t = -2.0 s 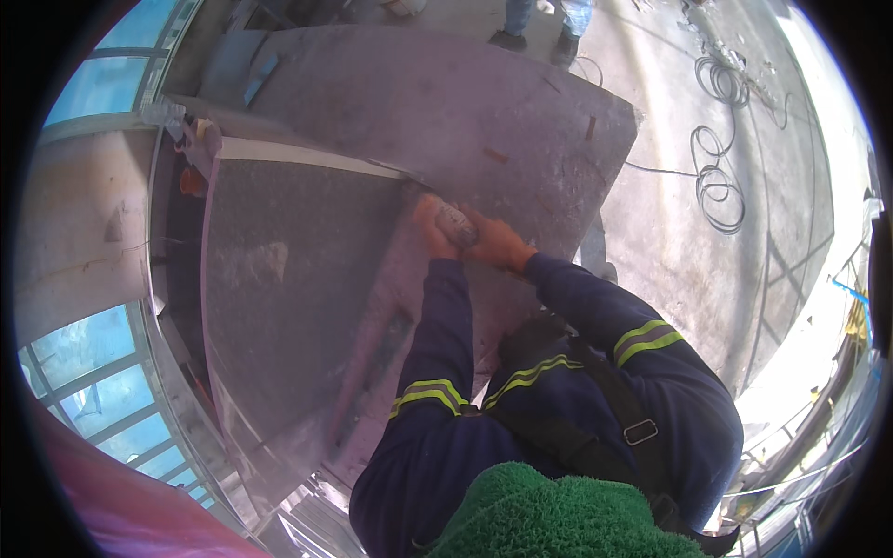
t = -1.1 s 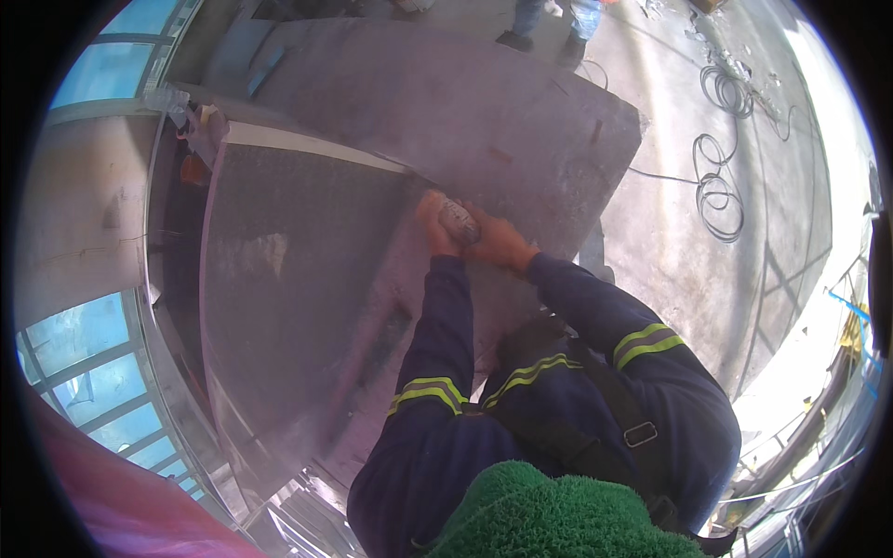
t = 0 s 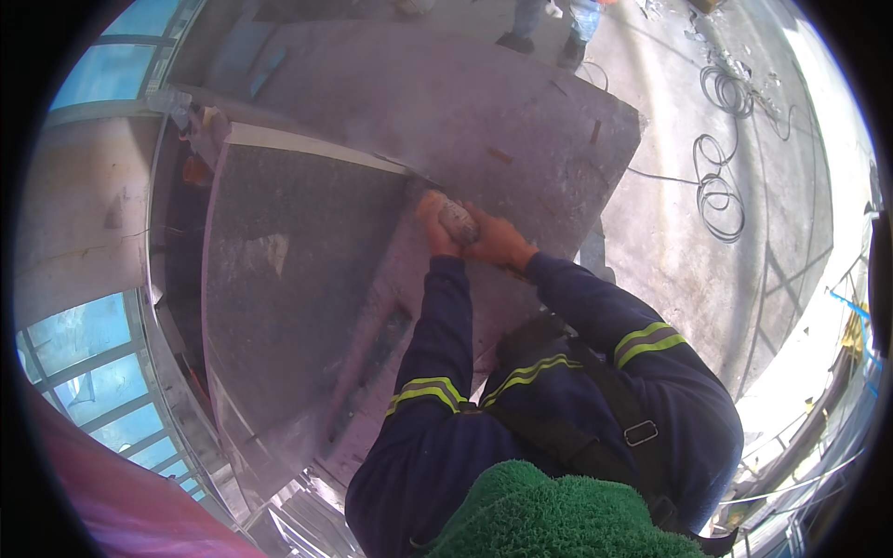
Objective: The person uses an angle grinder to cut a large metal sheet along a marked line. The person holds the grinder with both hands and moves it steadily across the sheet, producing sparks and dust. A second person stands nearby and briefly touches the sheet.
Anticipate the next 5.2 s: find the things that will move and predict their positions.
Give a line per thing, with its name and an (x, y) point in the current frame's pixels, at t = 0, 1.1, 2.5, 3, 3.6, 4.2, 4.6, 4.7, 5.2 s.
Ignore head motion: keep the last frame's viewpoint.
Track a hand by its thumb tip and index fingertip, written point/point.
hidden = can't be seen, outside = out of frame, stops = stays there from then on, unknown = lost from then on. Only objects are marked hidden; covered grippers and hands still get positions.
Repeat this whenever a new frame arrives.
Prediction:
orange angle grinder: (456, 220) (517, 234) (516, 293) (573, 324) (635, 293) (650, 215) (667, 220) (669, 227) (670, 284)
thin gray offcut strip: hidden hidden hidden (400, 161) (467, 151) stops
left hand: (435, 200)/(438, 195) (504, 214)/(511, 212) (486, 307)/(479, 288) (550, 363)/(534, 350) (615, 338)/(597, 322) (630, 242)/(612, 232) (656, 243)/(643, 233) (657, 255)/(643, 244) (649, 314)/(643, 301)
right hand: (464, 252)/(471, 202) (534, 276)/(534, 219) (518, 161)/(503, 150) (401, 168)/(396, 157) (582, 134)/(573, 129) (695, 191)/(657, 170) (702, 190)/(677, 173) (702, 196)/(676, 178) (714, 248)/(688, 228)

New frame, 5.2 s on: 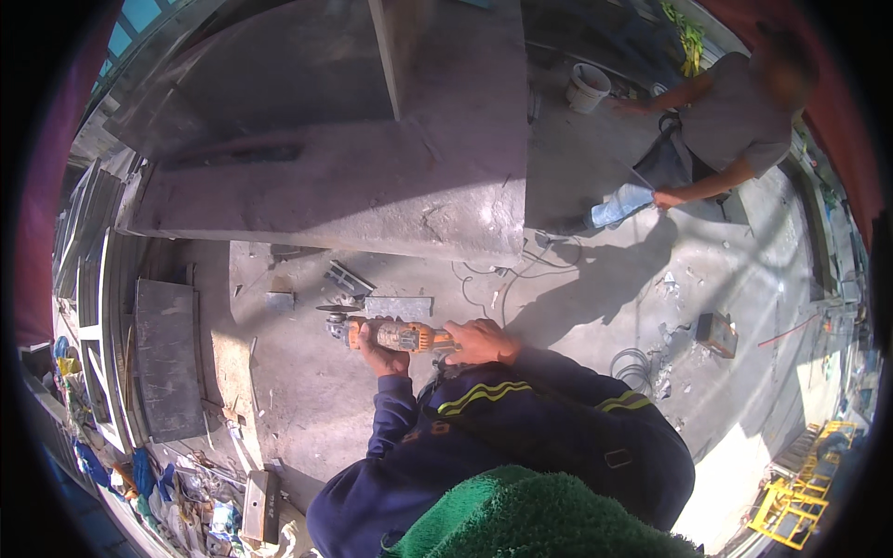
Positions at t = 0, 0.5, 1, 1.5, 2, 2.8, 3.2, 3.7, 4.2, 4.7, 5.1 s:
orange angle grinder: (396, 335) (397, 322) (395, 255) (373, 219) (390, 186) (381, 131) (381, 134) (382, 133) (381, 132) (377, 96) (367, 52)
left hand: (363, 327)/(372, 320) (361, 308)/(370, 299) (377, 234)/(385, 224) (355, 192)/(373, 183) (372, 156)/(383, 150) (373, 99)/(383, 95) (371, 103)/(380, 99) (373, 98)/(383, 95) (375, 96)/(384, 93) (379, 69)/(385, 62) (369, 28)/(373, 23)
right hand: (448, 363)/(452, 333) (444, 356)/(446, 322) (428, 303)/(434, 296) (410, 259)/(393, 257) (431, 220)/(417, 221) (417, 164)/(399, 162) (415, 173)/(400, 184) (416, 170)/(398, 172) (411, 174)/(394, 177) (364, 147)/(398, 104) (359, 103)/(390, 66)

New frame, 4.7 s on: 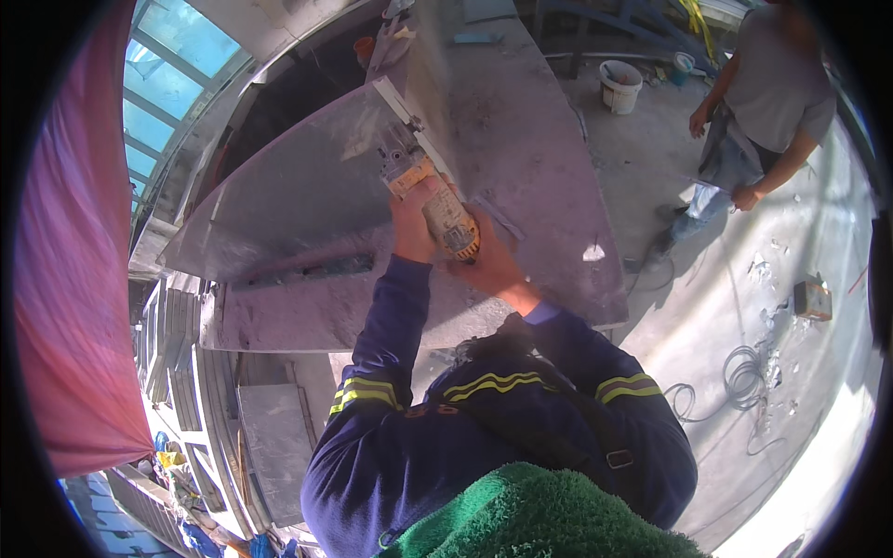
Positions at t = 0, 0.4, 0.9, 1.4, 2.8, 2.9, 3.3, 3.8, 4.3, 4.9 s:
orange angle grinder: (437, 206) (405, 155) (401, 152) (399, 151) (399, 148) (399, 149) (401, 148) (402, 149) stops
left hand: (428, 179)/(429, 164) (394, 130)/(395, 119) (388, 124)/(391, 112) (386, 121)/(391, 110) (381, 114)/(385, 105) (380, 112)/(385, 103) (385, 113)/(389, 106) (389, 117)/(392, 108) (398, 124)/(400, 115) (402, 129)/(403, 121)
right hand: (443, 265)/(461, 205) (419, 214)/(435, 162) (414, 208)/(432, 159) (412, 209)/(430, 159) (408, 209)/(429, 156) (408, 208)/(429, 155) (409, 207)/(431, 154) (413, 206)/(432, 156) (418, 208)/(437, 160) (422, 209)/(442, 159)

